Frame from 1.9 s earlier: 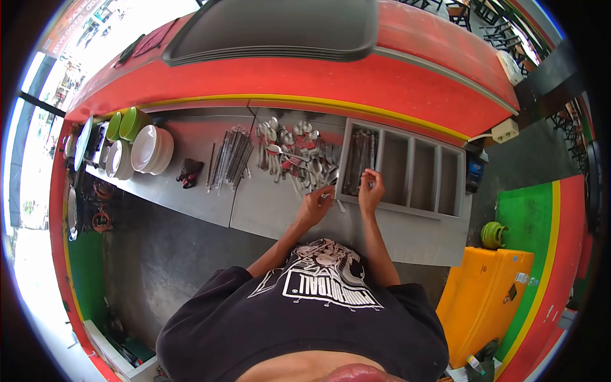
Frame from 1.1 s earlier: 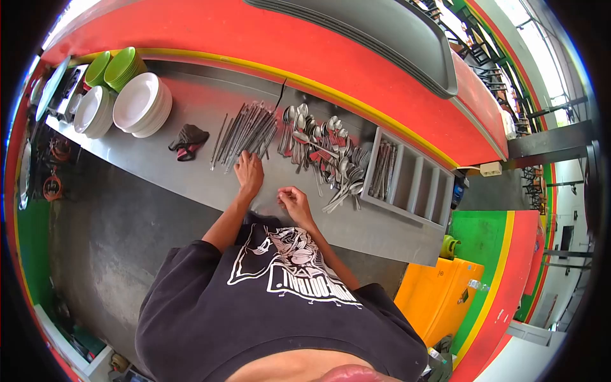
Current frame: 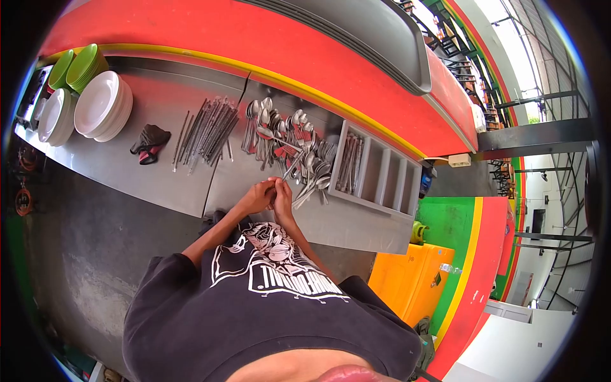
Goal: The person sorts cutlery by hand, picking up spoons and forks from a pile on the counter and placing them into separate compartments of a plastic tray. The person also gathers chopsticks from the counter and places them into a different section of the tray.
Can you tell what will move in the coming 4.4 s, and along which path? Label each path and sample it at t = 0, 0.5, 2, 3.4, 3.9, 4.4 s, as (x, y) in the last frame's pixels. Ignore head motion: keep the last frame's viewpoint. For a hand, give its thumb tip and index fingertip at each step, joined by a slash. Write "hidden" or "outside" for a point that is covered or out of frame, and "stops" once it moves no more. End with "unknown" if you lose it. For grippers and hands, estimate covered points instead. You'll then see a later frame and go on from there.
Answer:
plastic-wrapped metal chopsticks: (291, 166) (305, 174) (348, 176) hidden hidden hidden
plastic-wrapped metal chopsticks: hidden hidden hidden (224, 138) (252, 141) (283, 139)
left hand: (274, 191)/(277, 190) (305, 197)/(304, 196) (348, 193)/(347, 184) (218, 157)/(215, 152) (241, 158)/(242, 156) (261, 159)/(266, 167)
right hand: (280, 179)/(270, 180) (310, 186)/(300, 188) (352, 195)/(351, 190) (247, 168)/(246, 166) (261, 157)/(259, 157) (270, 152)/(260, 152)

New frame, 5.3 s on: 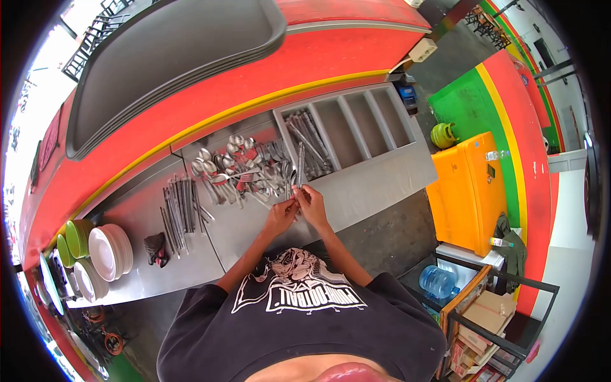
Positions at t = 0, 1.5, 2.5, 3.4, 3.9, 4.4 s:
plastic-wrapped metal chopsticks: (301, 166) (316, 134) hidden hidden hidden hidden
plastic-wrapped metal chopsticks: hidden hidden (190, 204) (187, 201) (192, 196) (229, 187)
left hand: (296, 204)/(299, 205) (288, 173)/(289, 179) (197, 218)/(187, 215) (192, 222)/(192, 225) (191, 221)/(196, 221) (235, 223)/(240, 223)
right hand: (296, 190)/(293, 191) (322, 157)/(322, 154) (197, 218)/(200, 207) (198, 212)/(206, 208) (199, 216)/(204, 220) (232, 210)/(233, 212)

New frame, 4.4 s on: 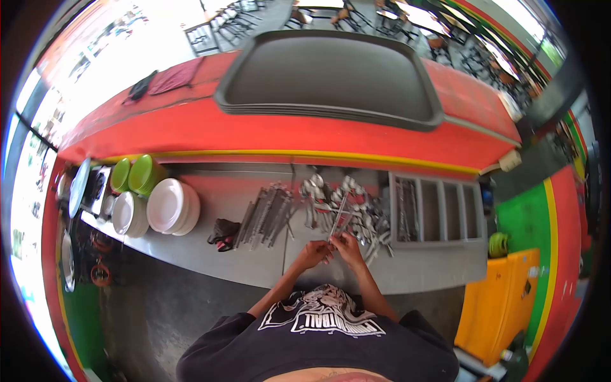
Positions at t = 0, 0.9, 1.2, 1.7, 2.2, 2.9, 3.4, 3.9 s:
plastic-wrapped metal chopsticks: (339, 216) (415, 212) (416, 201) hidden hidden hidden hidden hidden
plastic-wrapped metal chopsticks: hidden hidden hidden hidden (287, 231) (288, 233) (294, 234) (317, 253)
left hand: (330, 248)/(333, 250) (414, 233)/(408, 234) (410, 231)/(405, 230) (309, 229)/(305, 225) (285, 252)/(278, 239) (276, 255)/(274, 250) (280, 256)/(277, 248) (322, 258)/(323, 262)
right hand: (332, 236)/(331, 239) (416, 223)/(416, 220) (421, 214)/(421, 208) (386, 222)/(387, 218) (280, 233)/(293, 231) (283, 235)/(291, 236) (296, 245)/(297, 248) (321, 270)/(317, 276)

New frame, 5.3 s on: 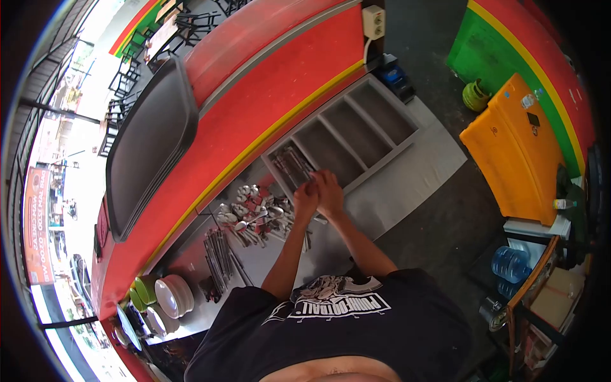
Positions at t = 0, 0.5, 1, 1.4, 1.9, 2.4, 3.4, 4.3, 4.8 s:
plastic-wrapped metal chopsticks: (241, 270) (241, 270) (235, 263) (237, 262) (234, 268) (228, 259) (294, 173) hidden hidden
left hand: (314, 183)/(312, 184) (230, 263)/(230, 261) (236, 275)/(233, 275) (234, 272)/(233, 272) (232, 273)/(231, 274) (228, 266)/(230, 265) (303, 181)/(298, 186) (246, 245)/(246, 244) (225, 266)/(222, 264)
right hand: (313, 189)/(314, 175) (278, 243)/(277, 239) (237, 275)/(239, 269) (239, 274)/(245, 272) (248, 292)/(252, 289) (243, 276)/(245, 279) (314, 193)/(313, 185) (277, 229)/(274, 226) (239, 270)/(237, 267)

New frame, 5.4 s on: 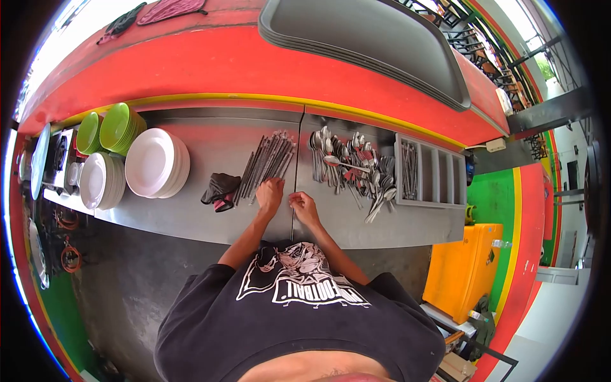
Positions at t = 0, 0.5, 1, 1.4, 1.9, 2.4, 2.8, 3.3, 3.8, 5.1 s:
plastic-wrapped metal chopsticks: (284, 167) (291, 169) (317, 173) (314, 174) (348, 175) (411, 171) (422, 176) hidden hidden hidden
plastic-wrapped metal chopsticks: hidden hidden hidden hidden hidden hidden hidden hidden (282, 170) (300, 180)
left hand: (282, 182)/(279, 182) (285, 182)/(281, 181) (321, 182)/(317, 185) (315, 188)/(309, 188) (353, 186)/(348, 188) (422, 187)/(414, 189) (421, 190)/(413, 185) (373, 185)/(370, 189) (287, 198)/(278, 188) (307, 199)/(305, 201)
right hand: (292, 200)/(290, 197) (307, 201)/(306, 199) (332, 198)/(329, 193) (353, 202)/(351, 199) (372, 201)/(366, 197) (414, 192)/(410, 190) (417, 195)/(426, 187) (397, 192)/(399, 187) (305, 202)/(304, 197) (309, 204)/(303, 205)

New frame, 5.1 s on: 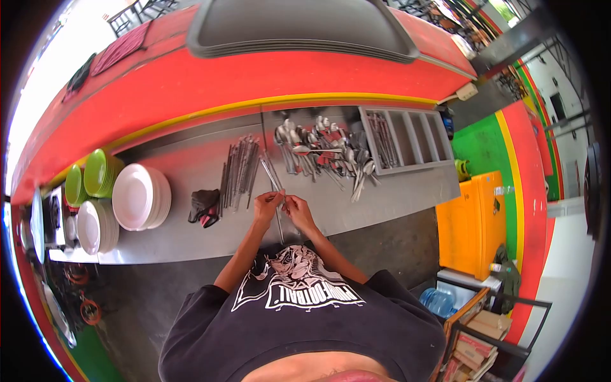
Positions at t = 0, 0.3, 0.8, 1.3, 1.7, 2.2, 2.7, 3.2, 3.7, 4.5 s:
plastic-wrapped metal chopsticks: (272, 177) (311, 173) (374, 155) (386, 137) (390, 139) (385, 139) hidden hidden hidden hidden
left hand: (282, 192)/(282, 195) (316, 187)/(312, 190) (381, 169)/(376, 170) (394, 148)/(387, 149) (396, 147)/(389, 150) (393, 159)/(391, 147) (325, 177)/(323, 173) (258, 189)/(252, 181) (253, 189)/(249, 191) (262, 191)/(264, 193)
right hand: (286, 197)/(281, 200) (316, 197)/(311, 197) (382, 179)/(380, 178) (394, 160)/(396, 158) (394, 159)/(398, 153) (394, 161)/(397, 154) (368, 167)/(373, 157) (277, 206)/(275, 201) (275, 215)/(274, 212) (272, 196)/(266, 206)

